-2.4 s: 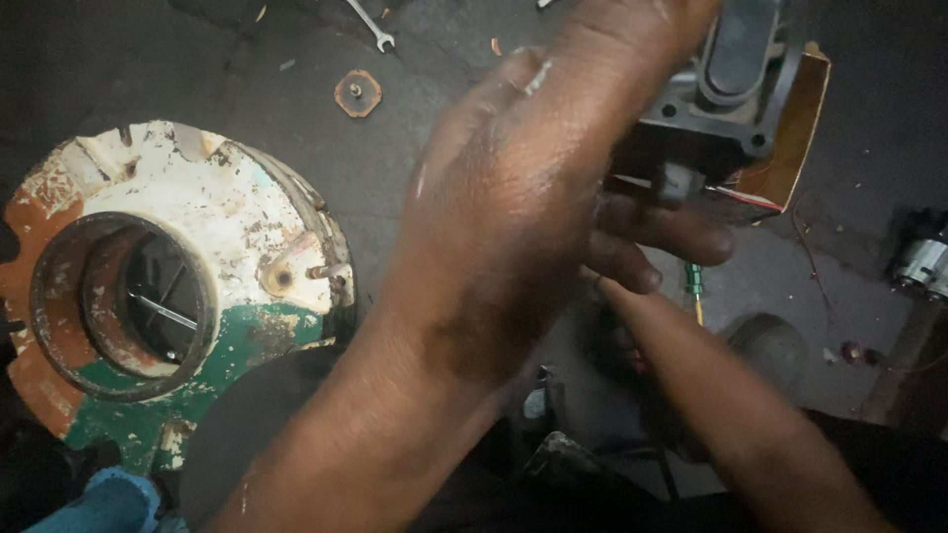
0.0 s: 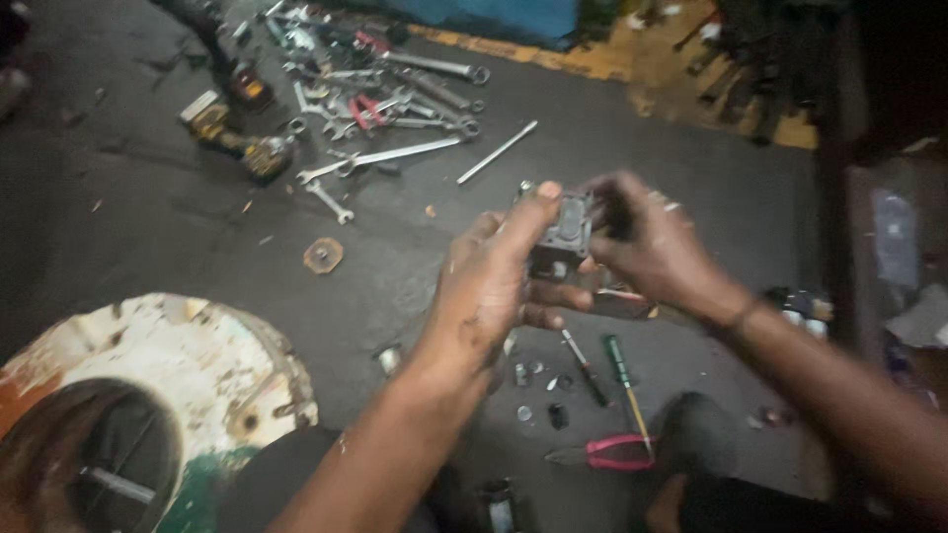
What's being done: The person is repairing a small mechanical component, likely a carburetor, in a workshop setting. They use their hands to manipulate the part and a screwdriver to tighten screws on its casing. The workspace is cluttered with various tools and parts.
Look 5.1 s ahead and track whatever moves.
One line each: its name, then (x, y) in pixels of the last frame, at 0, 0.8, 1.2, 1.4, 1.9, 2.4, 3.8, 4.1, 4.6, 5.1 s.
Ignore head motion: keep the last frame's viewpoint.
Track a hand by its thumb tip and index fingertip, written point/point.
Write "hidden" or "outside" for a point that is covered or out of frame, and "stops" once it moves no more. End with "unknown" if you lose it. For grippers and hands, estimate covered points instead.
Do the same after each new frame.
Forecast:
black square pump-like housing: (560, 230) (613, 297) (616, 295) (616, 296) (617, 299) (608, 295) (607, 295) (605, 298) stops
small silver screw: hidden (667, 327) (662, 327) (657, 325) (656, 330) hidden (643, 331) (646, 340) (629, 332) (627, 338)
left hand: (543, 192)/(556, 230) (604, 260)/(596, 276) (612, 262)/(593, 275) (614, 266)/(593, 274) (618, 271)/(591, 272) (614, 271)/(582, 272) (616, 272)/(577, 272) (621, 279)/(572, 271) (628, 286)/(572, 268) (634, 287)/(571, 265)

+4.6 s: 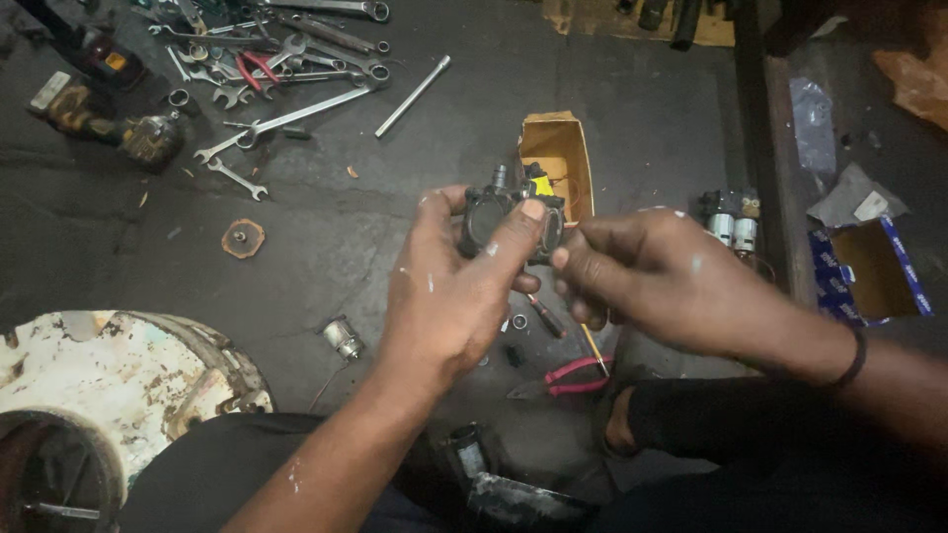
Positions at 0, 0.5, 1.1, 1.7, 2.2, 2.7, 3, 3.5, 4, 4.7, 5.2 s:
black square pump-like housing: (510, 224) (510, 225) (507, 221) (426, 167) (399, 175) (433, 196) (420, 196) (495, 167) (529, 221) (570, 254) (571, 258)
small silver screw: (551, 258) (550, 265) (553, 263) (479, 198) (451, 197) (482, 222) (468, 218) (538, 189) (559, 252) (596, 301) (600, 308)
small silver screw: hidden hidden hidden hidden hidden hidden hidden hidden (666, 248) (637, 248) (628, 237)
left hand: (533, 207)/(485, 201) (538, 207)/(483, 198) (539, 209)/(482, 201) (406, 127)/(392, 139) (313, 135)/(397, 172) (356, 159)/(427, 191) (364, 154)/(426, 186) (457, 128)/(508, 165) (505, 177)/(533, 212) (563, 216)/(546, 235) (567, 221)/(551, 237)
right hand: (559, 264)/(561, 288) (574, 274)/(579, 257) (568, 274)/(587, 254) (516, 302)/(518, 294) (412, 341)/(411, 324) (425, 369)/(421, 346) (495, 391)/(487, 361) (569, 210)/(564, 178) (695, 282)/(680, 241) (666, 258)/(665, 235) (649, 246)/(656, 223)

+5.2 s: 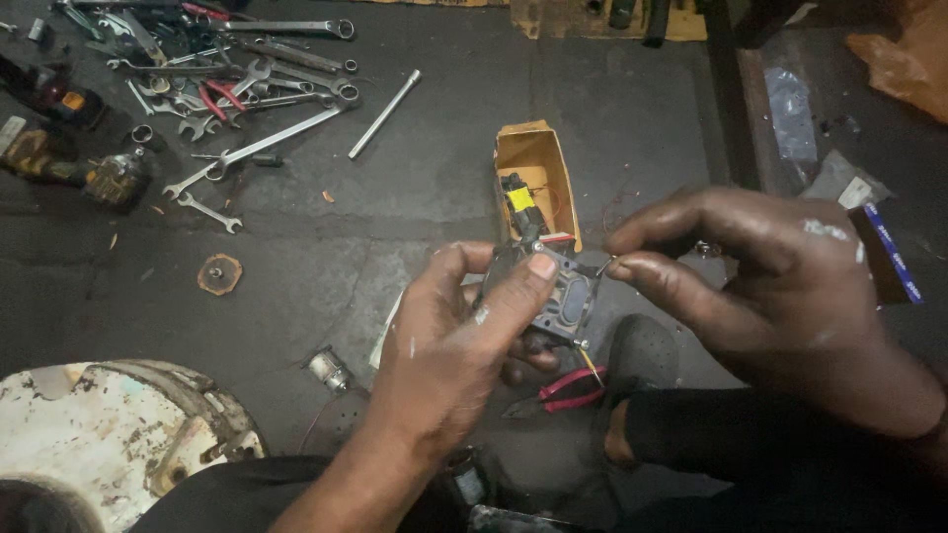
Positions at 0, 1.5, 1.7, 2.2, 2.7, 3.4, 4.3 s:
black square pump-like housing: (548, 293) (509, 272) (511, 278) (522, 278) (521, 278) (514, 271) (560, 243)
small silver screw: (582, 345) (558, 324) (556, 327) hidden hidden hidden hidden
small silver screw: (606, 266) (609, 273) (612, 284) (586, 301) (593, 289) (614, 261) (620, 215)
left hand: (539, 260)/(528, 269) (539, 262)/(487, 237) (537, 272)/(481, 247) (557, 274)/(500, 248) (552, 275)/(497, 247) (573, 274)/(508, 236) (608, 272)/(514, 214)
right hand: (628, 275)/(634, 251) (636, 279)/(639, 259) (640, 285)/(622, 276) (626, 314)/(614, 296) (629, 307)/(622, 288) (636, 283)/(645, 261) (574, 268)/(583, 261)

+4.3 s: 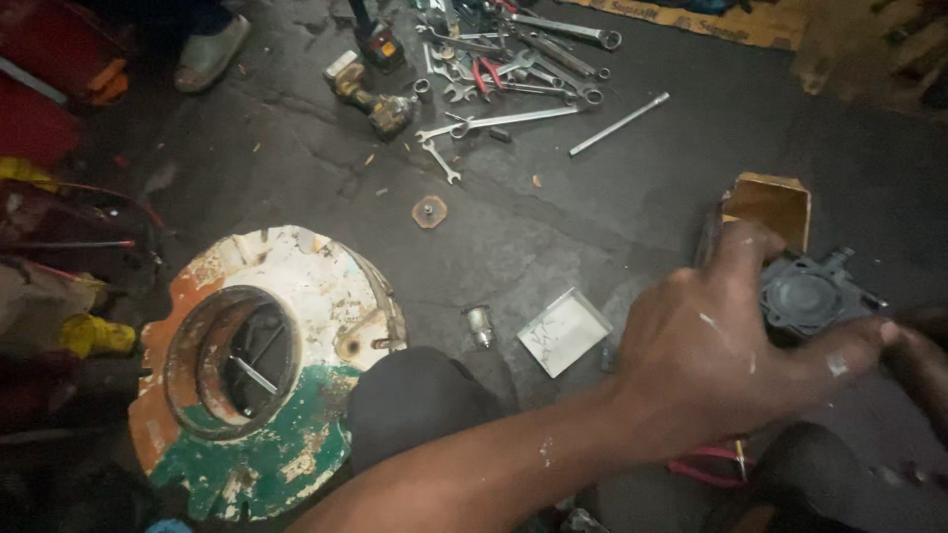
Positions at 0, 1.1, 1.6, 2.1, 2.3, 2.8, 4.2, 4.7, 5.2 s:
black square pump-like housing: (815, 299) (744, 299) (756, 307) (719, 227) (686, 220) (630, 197) (666, 218) (753, 262) (807, 286)
small silver screw: hidden hidden hidden (761, 280) (729, 257) (674, 243) (704, 255) (788, 310) hidden
small silver screw: (877, 303) (792, 318) (802, 322) (798, 197) (752, 175) (684, 144) (721, 183) (821, 239) (893, 264)
small silver screw: hidden hidden hidden hidden hidden hidden hidden (866, 374) (861, 355)
left hand: (878, 346)/(763, 254) (811, 325)/(730, 253) (819, 339)/(735, 256) (714, 180)/(687, 207) (654, 155)/(652, 206) (575, 147)/(618, 202) (628, 176)/(638, 202) (723, 254)/(730, 208) (791, 301)/(764, 234)
right hand: (789, 336)/(799, 334) (827, 342)/(804, 350) (839, 334)/(801, 374) (645, 334)/(635, 301) (586, 335)/(587, 311) (535, 336)/(539, 311) (583, 360)/(572, 329) (906, 397)/(887, 368) (891, 383)/(886, 359)

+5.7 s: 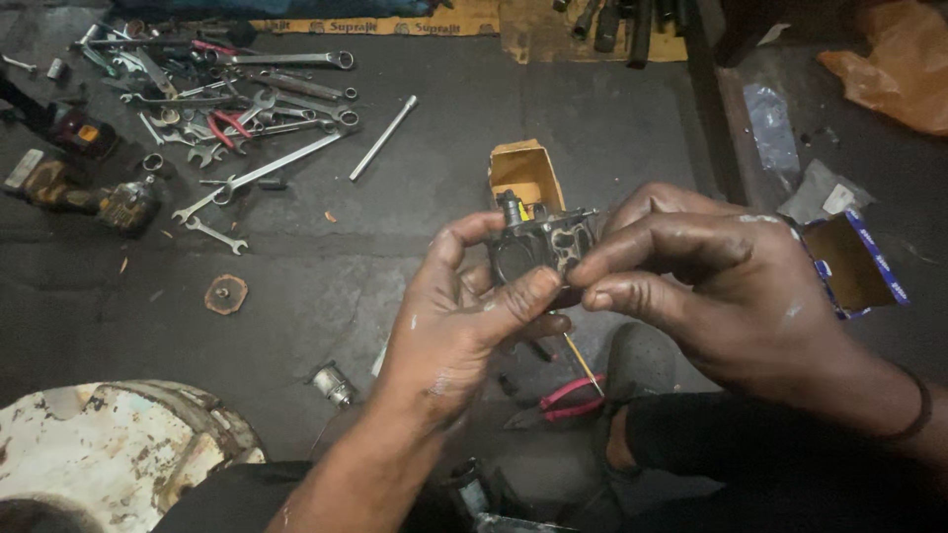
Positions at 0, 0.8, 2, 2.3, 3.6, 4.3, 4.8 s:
black square pump-like housing: (539, 255) (535, 256) (524, 267) (521, 266) (485, 234) (430, 247) (418, 188)
screwdriver with black and red handle: (536, 348) (536, 348) (536, 348) (536, 348) (536, 348) (526, 324) (606, 187)
small silver screw: (590, 212) (586, 220) (573, 246) (570, 244) hidden (440, 205) hidden
small silver screw: (572, 289) (566, 294) (563, 301) (559, 294) hidden (429, 289) hidden
left hand: (543, 276)/(508, 220) (548, 283)/(505, 221) (543, 283)/(505, 230) (538, 277)/(499, 229) (443, 218)/(462, 224) (373, 210)/(447, 231) (387, 142)/(411, 156)
right hand: (597, 300)/(586, 283) (573, 314)/(587, 291) (574, 303)/(571, 333) (577, 290)/(580, 313) (545, 221)/(551, 230) (517, 329)/(528, 319) (647, 215)/(634, 177)

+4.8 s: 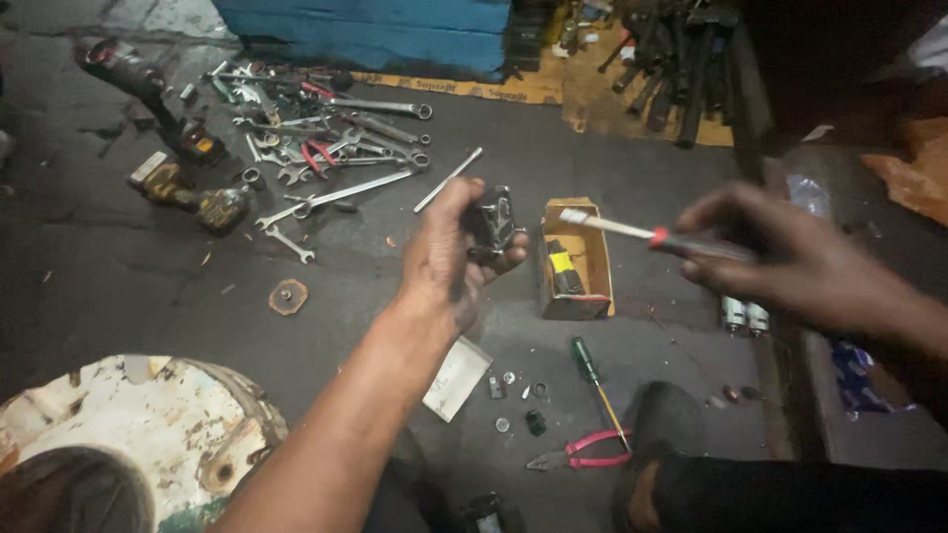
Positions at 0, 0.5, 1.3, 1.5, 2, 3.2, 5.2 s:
black square pump-like housing: (492, 222) (510, 253) (513, 259) (506, 260) (507, 263) (507, 272) (537, 235)
screwdriver with black and red handle: (662, 238) (677, 272) (672, 278) (673, 280) (662, 308) (669, 283) hidden
left hand: (474, 181)/(489, 195) (514, 214)/(521, 232) (528, 224)/(521, 231) (529, 231)/(512, 233) (528, 231)/(509, 237) (523, 231)/(513, 249) (578, 235)/(516, 222)
right hand: (691, 272)/(681, 238) (704, 327)/(712, 281) (696, 330)/(692, 294) (710, 331)/(701, 285) (693, 342)/(693, 318) (702, 353)/(690, 294) unknown

